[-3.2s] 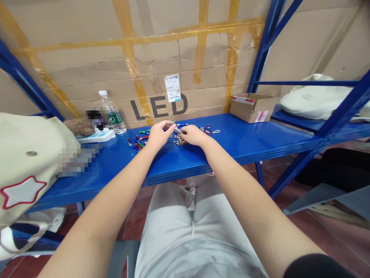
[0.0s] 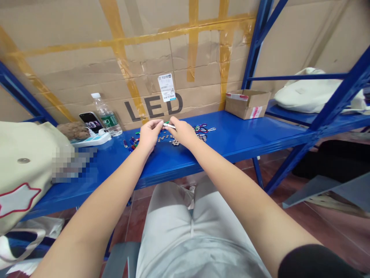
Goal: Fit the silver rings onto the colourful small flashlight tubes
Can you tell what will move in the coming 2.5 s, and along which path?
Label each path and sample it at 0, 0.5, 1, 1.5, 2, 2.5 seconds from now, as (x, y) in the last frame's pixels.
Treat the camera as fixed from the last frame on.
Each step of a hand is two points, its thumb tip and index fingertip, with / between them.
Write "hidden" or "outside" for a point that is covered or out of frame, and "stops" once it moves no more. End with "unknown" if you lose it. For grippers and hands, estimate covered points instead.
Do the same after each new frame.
left hand: (164, 121)/(164, 121) (166, 122)/(165, 121) (168, 124)/(167, 123) (170, 124)/(168, 124) (172, 126)/(169, 122) (172, 129)/(168, 133)

